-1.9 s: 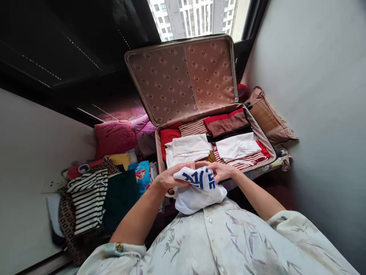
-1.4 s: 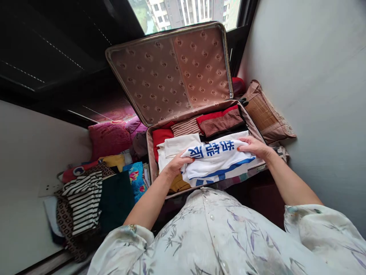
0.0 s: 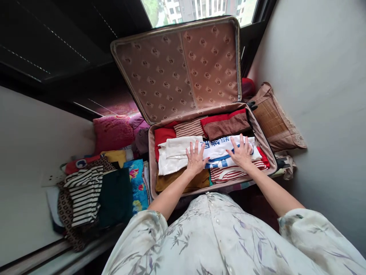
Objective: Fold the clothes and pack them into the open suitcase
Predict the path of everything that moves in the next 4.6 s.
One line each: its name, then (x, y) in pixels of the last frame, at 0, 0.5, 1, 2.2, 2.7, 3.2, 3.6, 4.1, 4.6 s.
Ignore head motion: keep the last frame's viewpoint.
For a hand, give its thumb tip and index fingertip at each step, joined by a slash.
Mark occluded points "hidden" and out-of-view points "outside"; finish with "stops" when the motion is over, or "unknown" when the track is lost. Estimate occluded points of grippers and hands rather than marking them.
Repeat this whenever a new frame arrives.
black and white striped shirt: (85, 195) (85, 195) (85, 195) (74, 195) (15, 210) (68, 161) (154, 168) (177, 162) (177, 165)
left hand: (206, 158)/(203, 145) (213, 165)/(210, 151) (141, 187)/(136, 181) (74, 213)/(74, 208) outside unknown
right hand: (228, 150)/(232, 138) (225, 155)/(228, 144) (199, 174)/(196, 164) (199, 174)/(199, 164) (195, 172)/(195, 164) (148, 171)/(137, 179) (173, 161)/(179, 148) (197, 162)/(203, 147) (201, 167)/(202, 156)

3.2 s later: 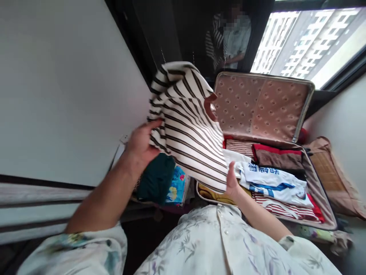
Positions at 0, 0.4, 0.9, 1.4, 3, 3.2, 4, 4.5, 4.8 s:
black and white striped shirt: (189, 130) (234, 161) (232, 168) stops
right hand: (231, 161)/(208, 165) (248, 163)/(247, 156) (247, 176)/(252, 166) (248, 183)/(249, 174) (221, 154)/(215, 150) (216, 149)/(214, 138) (204, 162)/(202, 156) (195, 171)/(191, 167) (194, 172)/(188, 170)

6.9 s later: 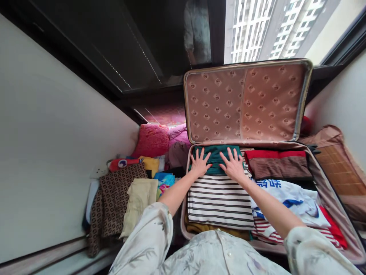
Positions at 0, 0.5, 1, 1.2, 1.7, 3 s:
cream yellow garment: (140, 203) (140, 203) (134, 213) (128, 213) (167, 235) (298, 218)
left hand: (210, 165)/(209, 154) (201, 184)/(198, 173) (149, 225)/(147, 216) (132, 225)/(137, 216) (152, 247)/(166, 231) (278, 231)/(280, 232)
right hand: (221, 164)/(221, 154) (227, 180)/(226, 168) (208, 208)/(207, 198) (196, 216)/(196, 204) (190, 211)/(192, 204) (332, 228)/(319, 209)

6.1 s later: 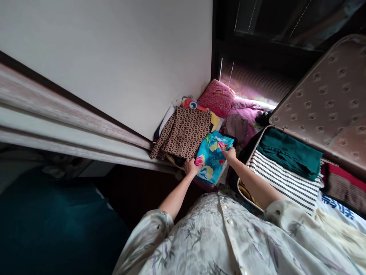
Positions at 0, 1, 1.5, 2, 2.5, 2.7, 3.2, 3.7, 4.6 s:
bright blue floral garment: (213, 156) (233, 148) (325, 211) outside outside outside (362, 226) (354, 221) (357, 223)
left hand: (201, 165)/(196, 163) (225, 166)/(227, 169) (290, 207)/(290, 213) (347, 220)/(341, 224) (364, 211)/outside (342, 212)/(345, 216) (330, 210)/(330, 201) (324, 196)/(322, 193) (332, 245)/(343, 232)
right hand: (221, 151)/(223, 148) (230, 140)/(232, 134) (325, 201)/(324, 193) outside outside outside outside outside (360, 230)/(363, 221)

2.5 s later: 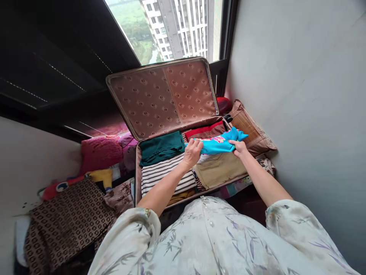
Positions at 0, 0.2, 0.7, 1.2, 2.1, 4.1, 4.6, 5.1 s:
bright blue floral garment: (220, 143) (216, 143) (217, 152) stops
pale pink leaf-print garment: (120, 199) (120, 199) (120, 199) (120, 199) (120, 199) (115, 200) (159, 175) (172, 190)
left hand: (198, 150)/(202, 150) (199, 158)/(203, 158) (205, 158)/(204, 153) (197, 154)/(197, 153) (216, 177)/(216, 164) (110, 233)/(113, 223) (140, 197)/(149, 193) (151, 210)/(160, 207)
right hand: (231, 135)/(230, 135) (231, 139)/(230, 139) (234, 151)/(236, 145) (232, 143)/(229, 142) (223, 152)/(223, 145) (108, 199)/(108, 193) (159, 176)/(166, 168) (190, 193)/(190, 187)

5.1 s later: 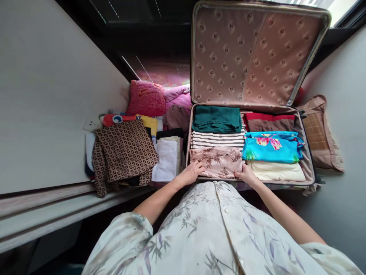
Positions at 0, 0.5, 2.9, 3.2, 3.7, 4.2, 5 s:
plain white folded garment: (165, 160) (165, 160) (219, 135) stops
left hand: (198, 172)/(205, 172) (209, 172)/(215, 156) (205, 149)/(207, 142) (215, 152)/(213, 139) (176, 168)/(173, 163) (167, 170)/(170, 168) (167, 175)/(159, 168)
right hand: (235, 173)/(235, 167) (220, 171)/(216, 159) unknown

